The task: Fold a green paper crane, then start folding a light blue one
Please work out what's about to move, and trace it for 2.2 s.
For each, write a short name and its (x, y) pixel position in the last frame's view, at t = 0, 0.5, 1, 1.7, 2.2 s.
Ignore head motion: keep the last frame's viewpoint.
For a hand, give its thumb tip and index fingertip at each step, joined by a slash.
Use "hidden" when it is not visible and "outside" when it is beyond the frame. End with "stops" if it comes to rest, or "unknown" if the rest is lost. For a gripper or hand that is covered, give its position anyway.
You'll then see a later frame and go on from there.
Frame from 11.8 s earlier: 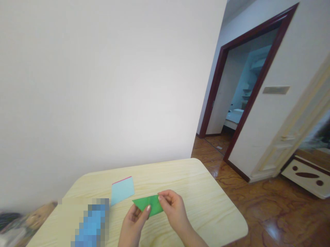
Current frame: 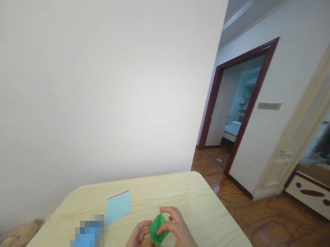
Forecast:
green origami paper: (158, 228) (158, 230) (157, 234) (159, 241) (156, 223)
right hand: outside/(156, 237) outside/(157, 238) (168, 243)/(156, 233) (163, 228)/(158, 227) (162, 228)/(157, 224)

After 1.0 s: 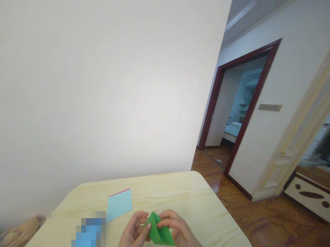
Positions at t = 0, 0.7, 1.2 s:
green origami paper: (158, 231) (160, 237) (157, 220)
right hand: (170, 239)/(157, 230) (164, 225)/(159, 224) (162, 226)/(158, 222)

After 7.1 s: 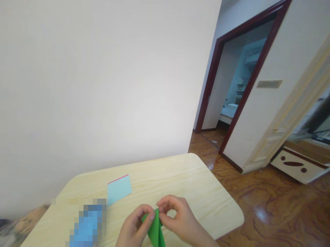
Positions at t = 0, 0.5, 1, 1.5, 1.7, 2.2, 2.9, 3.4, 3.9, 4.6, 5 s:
green origami paper: (156, 229) (152, 231) (152, 232) (154, 220) (157, 217) (158, 217) (159, 221) (159, 221) (160, 221) (161, 219) (162, 219)
left hand: (157, 213)/(155, 218) (156, 214)/(155, 219) (157, 216)/(155, 223) (150, 213)/(150, 208) (150, 230)/(151, 221) (151, 220)/(151, 224) (150, 224)/(152, 219) (152, 227)/(153, 221) (155, 230)/(157, 220) (149, 238)/(162, 221) (153, 237)/(164, 220)
right hand: (160, 214)/(158, 208) (159, 216)/(156, 213) (159, 217)/(156, 217) (163, 209)/(161, 210) (166, 209)/(163, 211) (168, 214)/(166, 215) (168, 219)/(167, 219) (168, 220)/(167, 220) (167, 221)/(167, 221) (166, 226)/(167, 220) (169, 225)/(167, 216)

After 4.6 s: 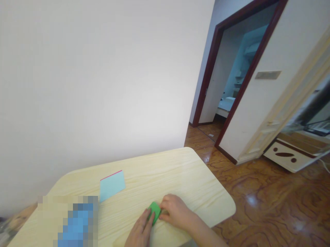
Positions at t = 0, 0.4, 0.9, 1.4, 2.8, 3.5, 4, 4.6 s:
green origami paper: (155, 212) (156, 212) (155, 212) (152, 212) (152, 222) (145, 214) (145, 218) (147, 211)
left hand: (143, 230)/(156, 214) (146, 229)/(157, 213) (149, 230)/(156, 216) (149, 229)/(154, 218) (147, 218)/(149, 216) (141, 213)/(141, 213) (143, 219)/(145, 218) (147, 211)/(145, 219)
right hand: (160, 219)/(161, 213) (162, 218)/(160, 210) (163, 218)/(160, 215) (155, 212)/(153, 204) (149, 212)/(150, 211) (146, 217)/(148, 214) (147, 218)/(148, 215) (149, 207)/(152, 199)

